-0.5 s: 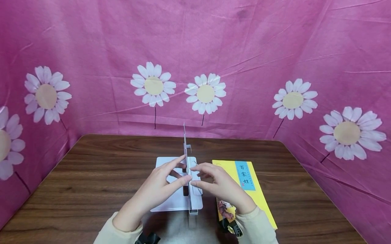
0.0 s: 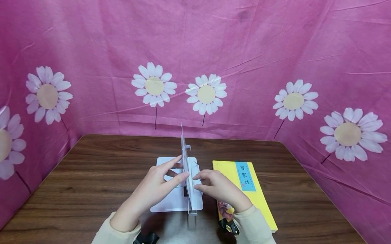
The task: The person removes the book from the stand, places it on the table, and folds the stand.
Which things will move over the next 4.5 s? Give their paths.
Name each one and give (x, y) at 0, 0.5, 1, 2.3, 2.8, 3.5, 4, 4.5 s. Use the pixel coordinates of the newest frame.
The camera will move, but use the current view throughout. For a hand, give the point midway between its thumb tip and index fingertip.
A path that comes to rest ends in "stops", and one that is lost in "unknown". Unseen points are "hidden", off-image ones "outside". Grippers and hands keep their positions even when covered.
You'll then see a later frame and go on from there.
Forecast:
white unicorn-print book stand: (185, 178) (182, 176) (176, 176) (171, 176) (171, 176) (168, 177) (167, 178) (166, 180)
left hand: (189, 166) (182, 167) (171, 164) (156, 173) (153, 174) (148, 177) (142, 181) (139, 185)

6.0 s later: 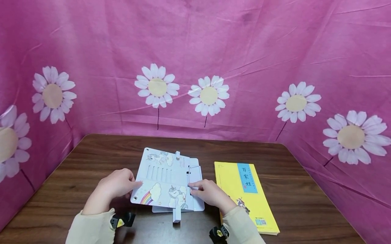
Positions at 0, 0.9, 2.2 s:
left hand: (139, 189) (137, 197) (150, 167)
right hand: (192, 192) (195, 193) (196, 184)

